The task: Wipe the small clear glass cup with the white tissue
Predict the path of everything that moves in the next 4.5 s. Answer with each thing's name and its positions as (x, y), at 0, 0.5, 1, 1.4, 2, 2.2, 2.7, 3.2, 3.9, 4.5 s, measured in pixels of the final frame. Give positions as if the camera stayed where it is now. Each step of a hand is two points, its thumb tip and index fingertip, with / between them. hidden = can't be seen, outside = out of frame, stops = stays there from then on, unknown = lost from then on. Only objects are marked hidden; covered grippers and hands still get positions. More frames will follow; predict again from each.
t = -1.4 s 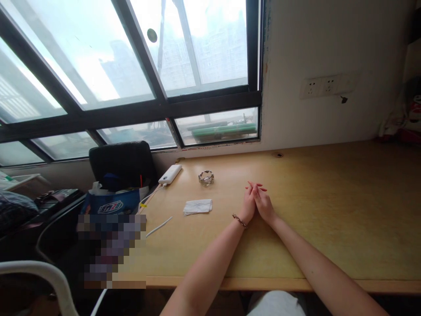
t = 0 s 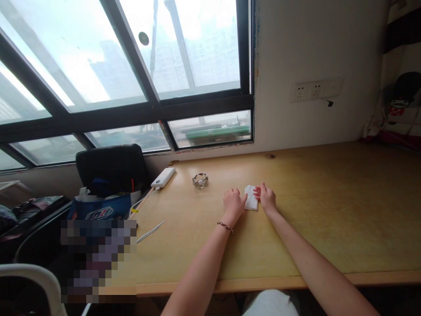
small clear glass cup: (201, 181) (201, 181) (201, 181) (201, 181) (201, 181) (201, 181) (200, 180) (209, 181) (246, 179) (252, 187)
white tissue: (251, 197) (249, 186) (254, 189) (251, 192) (251, 189) (250, 190) (250, 192) (251, 190) (251, 183) hidden
left hand: (246, 194)/(242, 195) (251, 196)/(252, 196) (253, 191)/(252, 187) (253, 191)/(254, 190) (243, 189)/(245, 187) (241, 189)/(243, 188) (206, 186)/(204, 179) (213, 186)/(213, 183) (247, 192)/(251, 190) (254, 201)/(245, 177)
right hand: (261, 182)/(255, 188) (252, 187)/(250, 190) (257, 186)/(256, 184) (254, 186)/(251, 186) (260, 185)/(259, 186) (255, 188)/(255, 187) (257, 188)/(256, 188) (260, 184)/(257, 185) (254, 186)/(251, 184) unknown

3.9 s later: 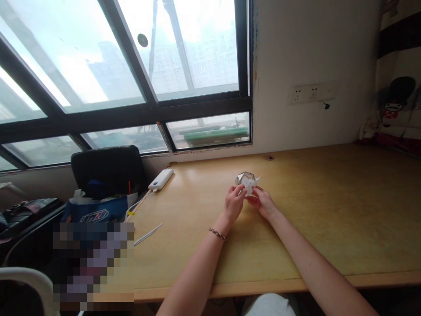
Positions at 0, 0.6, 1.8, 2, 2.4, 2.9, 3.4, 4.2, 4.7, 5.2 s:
small clear glass cup: (245, 181) (250, 189) (247, 190) (246, 194) (247, 194) (247, 193) (244, 195) (241, 191) (250, 194) (246, 192)
white tissue: (249, 185) hidden (250, 205) (250, 206) (250, 206) (250, 202) (253, 199) (247, 197) (249, 202) (245, 201)
left hand: (245, 194)/(250, 192) (253, 203)/(244, 179) (249, 193)/(250, 197) (242, 190)/(246, 197) (235, 186)/(246, 195) (250, 196)/(250, 190) (237, 189)/(246, 195) (237, 188)/(243, 189) (247, 194)/(252, 193) (245, 192)/(247, 189)

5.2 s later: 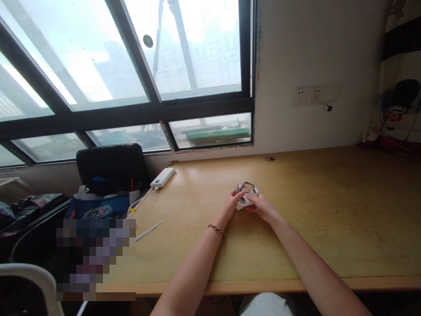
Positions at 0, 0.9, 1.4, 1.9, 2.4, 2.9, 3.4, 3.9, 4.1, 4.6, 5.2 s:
small clear glass cup: (246, 192) (248, 195) (247, 194) (252, 190) (249, 194) (248, 191) (248, 192) (246, 197) (245, 202) (251, 191) (258, 191)
white tissue: (245, 201) (248, 204) (247, 201) (251, 197) (249, 202) (249, 201) (247, 200) (249, 204) (251, 208) (254, 207) (260, 195)
left hand: (245, 192)/(247, 189) (239, 187)/(249, 192) (245, 192)/(249, 194) (247, 196)/(251, 192) (246, 195)/(249, 194) (248, 194)/(250, 190) (240, 189)/(248, 192) (241, 190)/(247, 200) (242, 193)/(246, 204) (253, 201)/(252, 190) (247, 190)/(253, 195)
right hand: (246, 196)/(244, 195) (254, 191)/(252, 197) (251, 194)/(251, 198) (259, 186)/(256, 195) (253, 194)/(253, 199) (252, 191)/(251, 200) (254, 190)/(255, 192) (252, 191)/(253, 195) (248, 196)/(251, 198) (255, 189)/(255, 198) (263, 186)/(264, 181)

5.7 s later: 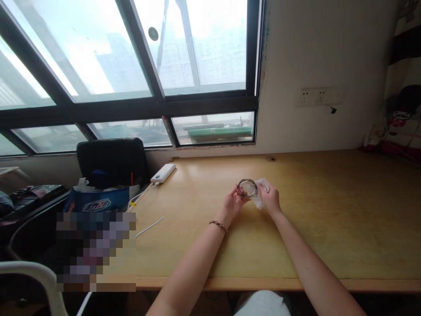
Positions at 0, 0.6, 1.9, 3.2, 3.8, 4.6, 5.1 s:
small clear glass cup: (247, 190) (236, 188) (246, 196) (248, 196) (254, 192) (261, 191) (256, 191)
white tissue: (261, 192) (238, 191) (247, 191) (251, 190) (258, 201) (251, 197) (240, 188)
left hand: (237, 185)/(241, 187) (229, 187)/(233, 183) (245, 193)/(247, 190) (242, 191)/(246, 190) (258, 201)/(256, 197) (248, 195)/(251, 194) (239, 189)/(241, 185)
right hand: (260, 184)/(257, 183) (244, 196)/(238, 186) (251, 190)/(246, 186) (247, 192)/(252, 180) (262, 184)/(248, 188) (272, 182)/(258, 181) (262, 185)/(258, 184)

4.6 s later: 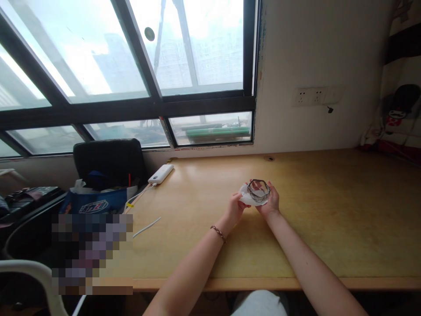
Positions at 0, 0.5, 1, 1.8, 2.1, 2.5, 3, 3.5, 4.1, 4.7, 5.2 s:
white tissue: (249, 197) (238, 188) (245, 188) (249, 186) (247, 185) (248, 185) (249, 187) (249, 183) (246, 184) (252, 193) (249, 190)
left hand: (245, 195)/(248, 194) (236, 189)/(239, 185) (247, 197)/(249, 193) (260, 202)/(257, 200) (258, 199)/(255, 200) (259, 198)/(259, 193) (252, 193)/(255, 202) (255, 197)/(260, 192) (258, 200)/(254, 193) (258, 199)/(256, 200) (257, 196)/(259, 197)
right hand: (270, 182)/(256, 181) (260, 185)/(255, 184) (261, 183)/(257, 183) (259, 184)/(256, 184) (259, 184)/(256, 184) stops

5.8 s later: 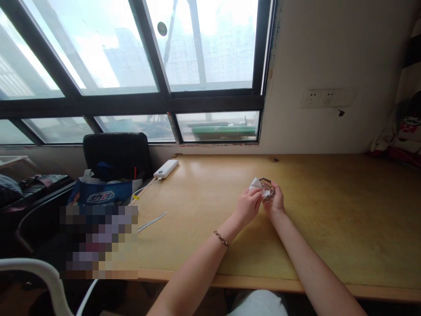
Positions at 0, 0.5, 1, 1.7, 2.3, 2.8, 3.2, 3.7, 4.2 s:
small clear glass cup: (266, 190) (263, 193) (258, 187) (249, 186) (248, 185) (247, 188) (252, 183) (246, 189) (246, 191)
white tissue: (257, 187) (251, 189) (256, 202) (245, 191) (244, 193) (241, 187) (249, 195) (240, 188) (240, 191)
left hand: (263, 198)/(266, 196) (253, 189)/(257, 182) (255, 191)/(260, 194) (243, 185)/(248, 186) (243, 186)/(247, 187) (239, 182)/(245, 188) (251, 189)/(254, 188) (240, 184)/(244, 187) (241, 183)/(245, 188)
right hand: (272, 183)/(267, 183) (267, 184)/(261, 186) (262, 184)/(263, 179) (258, 186)/(259, 183) (255, 187)/(258, 188) (256, 188)/(252, 189) (258, 187)/(258, 188) (250, 190)/(247, 193) (254, 188)/(250, 194)

